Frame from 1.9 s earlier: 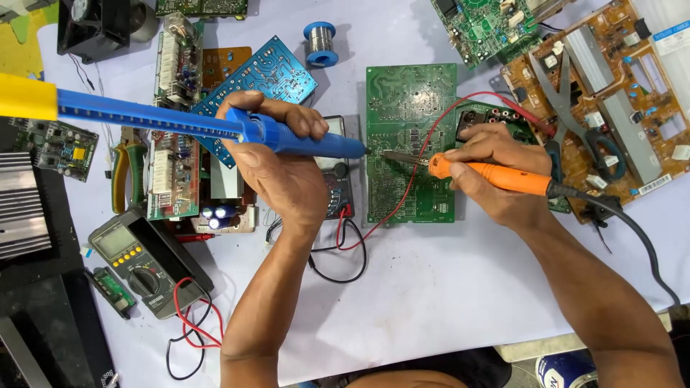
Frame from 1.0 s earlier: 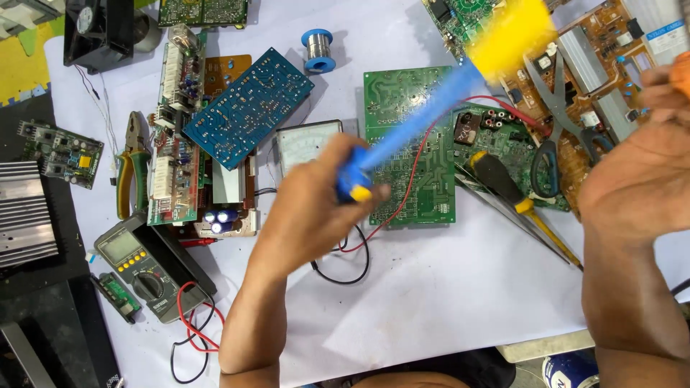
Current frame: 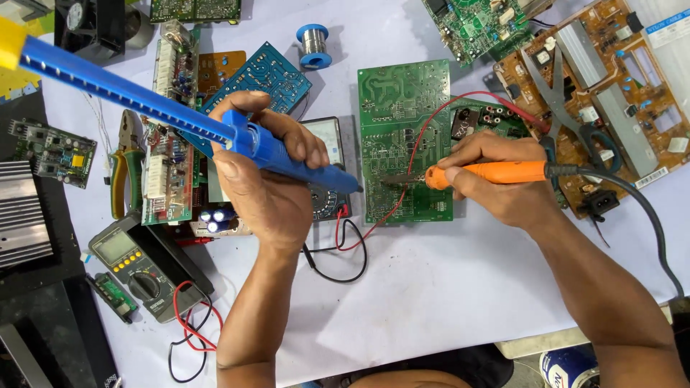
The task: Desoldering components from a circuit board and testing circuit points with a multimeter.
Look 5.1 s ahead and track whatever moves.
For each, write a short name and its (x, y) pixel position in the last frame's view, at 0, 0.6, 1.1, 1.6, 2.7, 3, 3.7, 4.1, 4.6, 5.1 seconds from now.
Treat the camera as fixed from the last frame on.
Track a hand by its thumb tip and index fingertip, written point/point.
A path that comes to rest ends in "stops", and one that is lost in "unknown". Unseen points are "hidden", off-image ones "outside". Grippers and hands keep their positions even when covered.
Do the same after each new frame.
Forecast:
blue and yellow desoldering pump: (235, 137) (269, 147) (420, 223) (392, 223) (273, 150) (339, 153) (444, 255) (410, 240) (227, 143) (272, 160)
orange soldering iron: (477, 174) (475, 180) (632, 120) (549, 161) (491, 182) (684, 99) (494, 218) (554, 189) (479, 179) (481, 189)
left hand: (222, 159)/(261, 108) (288, 164)/(298, 127) (392, 240)/(400, 217) (365, 240)/(375, 215) (298, 167)/(306, 134) (387, 179)/(362, 154) (428, 268)/(429, 246) (391, 261)/(399, 236) (207, 160)/(251, 118) (269, 180)/(295, 135)
right hand: (450, 173)/(444, 166) (446, 176)/(441, 172) outside/(637, 96) (541, 172)/(538, 129) (459, 176)/(459, 173) outside/(674, 97) (493, 250)/(471, 191) (556, 201)/(534, 156) (451, 178)/(445, 169) (448, 186)/(446, 182)

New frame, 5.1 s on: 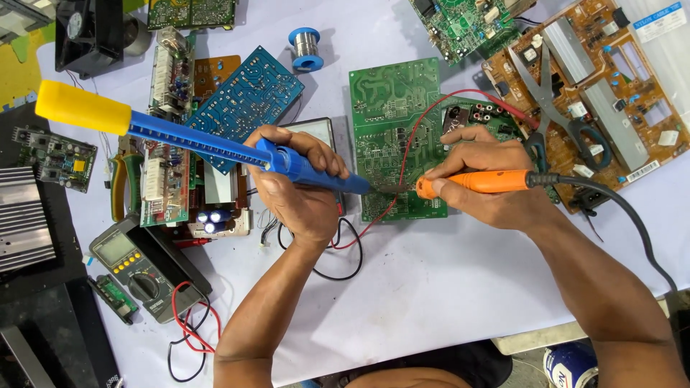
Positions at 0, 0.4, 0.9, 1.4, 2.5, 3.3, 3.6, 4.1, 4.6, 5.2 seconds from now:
blue and yellow desoldering pump: (259, 158) (236, 159) (334, 263) (247, 139) (416, 228) (243, 152) (267, 159) (269, 168) (425, 219) (398, 199)
orange soldering iron: (466, 183) (560, 149) (440, 220) (473, 186) (607, 139) (462, 194) (467, 195) (512, 180) (509, 178) (632, 111)
left hand: (255, 177)/(281, 134) (283, 166)/(266, 139) (423, 259)/(423, 250) (274, 164)/(288, 129) (403, 254)/(401, 221) (254, 173)/(280, 136) (267, 175)/(298, 146) (280, 189)/(304, 153) (413, 235)/(422, 206) (394, 230)/(397, 213)
right hand: (434, 181)/(432, 178) (533, 131)/(527, 118) (436, 250)/(410, 199) (446, 186)/(439, 181) (652, 180)/(553, 136) (438, 193)/(430, 190) (443, 197)/(436, 189) (474, 174)/(474, 173) (509, 208)/(485, 150) (641, 125)/(641, 74)

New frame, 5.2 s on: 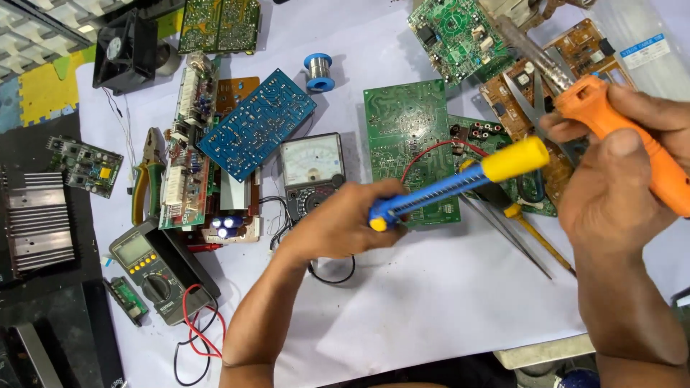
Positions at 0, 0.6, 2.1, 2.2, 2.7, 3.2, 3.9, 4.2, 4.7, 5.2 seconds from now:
blue and yellow desoldering pump: (404, 205) (292, 165) (341, 266) (432, 245) (287, 168) (310, 177) (423, 236) (425, 245) (276, 162) (311, 169)
orange soldering iron: (609, 124) (494, 181) (439, 229) (470, 207) (488, 179) (488, 180) (483, 207) (458, 227) (494, 187) (484, 189)
left hand: (400, 234)/(403, 218) (295, 185)/(317, 151) (427, 258)/(426, 251) (422, 262)/(431, 240) (294, 191)/(314, 152) (330, 199)/(333, 164) (414, 251)/(420, 220) (420, 262)/(409, 252) (272, 181)/(303, 142) (329, 190)/(337, 160)
right hand: (617, 136)/(616, 94) (469, 177)/(468, 176) (434, 260)/(413, 216) (459, 229)/(442, 191) (464, 182)/(458, 185) (467, 185)/(461, 188) (474, 238)/(461, 190) (455, 261)/(431, 206) (470, 184)/(464, 189) (463, 191)/(460, 197)

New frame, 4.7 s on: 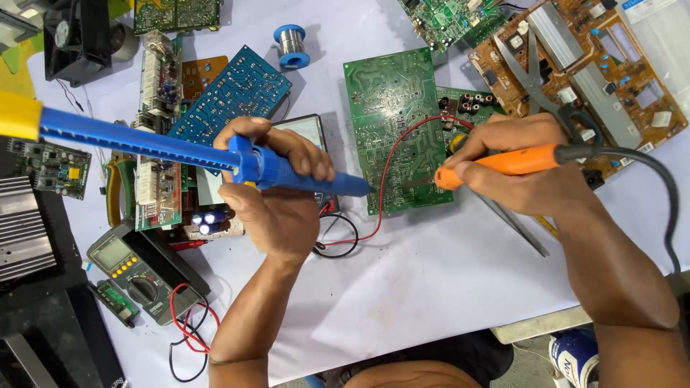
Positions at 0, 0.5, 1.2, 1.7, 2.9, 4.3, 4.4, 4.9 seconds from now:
blue and yellow desoldering pump: (232, 162) (279, 164) (416, 227) (352, 185) (412, 196) (245, 155) (239, 158) (216, 161)
orange soldering iron: (487, 166) (477, 169) (485, 183) (571, 138) (669, 65) (469, 161) (469, 161) (538, 129)
left hand: (226, 187)/(265, 134) (299, 188)/(309, 149) (402, 243)/(411, 217) (354, 218)/(351, 201) (404, 229)/(401, 194) (255, 182)/(275, 137) (249, 183)/(269, 137) (212, 176)/(247, 136)
right hand: (461, 164)/(455, 169) (453, 172)/(451, 179) (488, 224)/(449, 158) (546, 117)/(538, 104) outside/(648, 99) (441, 151)/(434, 150) (443, 150)/(435, 148) (542, 107)/(518, 97)

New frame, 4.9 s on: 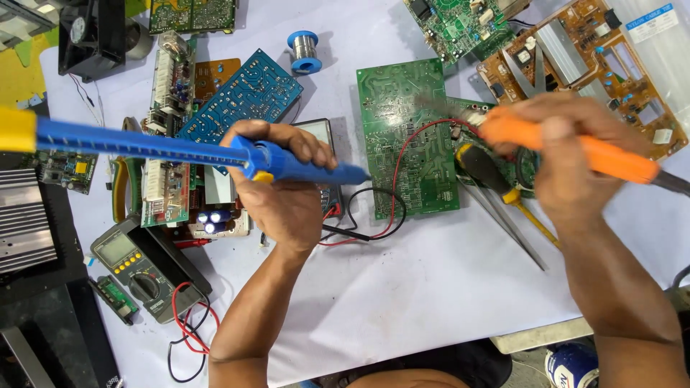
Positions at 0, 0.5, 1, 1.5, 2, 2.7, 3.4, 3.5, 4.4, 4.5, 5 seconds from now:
blue and yellow desoldering pump: (237, 156) (326, 252) (241, 127) (252, 135) (246, 134) (404, 223) (289, 94) (288, 97) (409, 214) (414, 223) (392, 217)
orange soldering iron: (544, 140) (430, 220) (492, 154) (473, 164) (598, 107) (495, 160) (485, 152) (483, 154) (650, 88) (545, 128) (591, 146)
left hand: (234, 170)/(266, 134) (414, 248)/(415, 226) (313, 154)/(290, 119) (268, 156)/(276, 117) (319, 152)/(275, 113) (388, 243)/(397, 214) (295, 111)/(309, 79) (302, 117)/(307, 82) (391, 235)/(395, 202) (397, 242)/(405, 214) (373, 235)/(389, 210)
right hand: (550, 119)/(526, 109) (440, 260)/(398, 200) (467, 140)/(459, 133) (453, 153)/(444, 143) (635, 136)/(620, 81) (505, 170)/(480, 130) (466, 141)/(460, 136) (465, 142)/(460, 135) outside/(674, 45) (581, 154)/(537, 85) (594, 147)/(578, 108)

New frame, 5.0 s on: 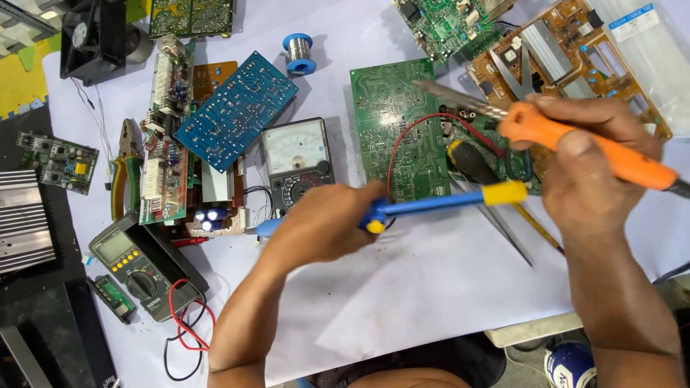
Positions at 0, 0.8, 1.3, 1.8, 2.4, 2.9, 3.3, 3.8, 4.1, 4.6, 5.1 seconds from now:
blue and yellow desoldering pump: (383, 212) (258, 207) (313, 164) (420, 251) (411, 273) (284, 144) (306, 147) (429, 260) (444, 263) (293, 117) (350, 121)
orange soldering iron: (566, 138) (489, 229) (489, 230) (619, 207) (563, 248) (483, 254) (482, 255) (556, 215) (496, 231) (480, 225) (490, 226)
left hand: (365, 230)/(380, 206) (278, 242)/(277, 169) (340, 193)/(334, 144) (404, 270)/(400, 249) (390, 284)/(397, 264) (294, 166)/(314, 129) (324, 162)/(331, 132) (418, 276)/(418, 254) (432, 276)/(435, 254) (299, 133)/(323, 107) (387, 144)/(357, 120)
right hand: (568, 138)/(554, 103) (473, 223)/(471, 208) (471, 223)/(469, 208) (660, 255)/(641, 186) (595, 282)/(575, 224) (469, 246)/(465, 229) (469, 248)/(464, 227) (578, 245)/(547, 182) (506, 254)/(484, 197) (465, 220)/(464, 199) (474, 219)/(472, 199)

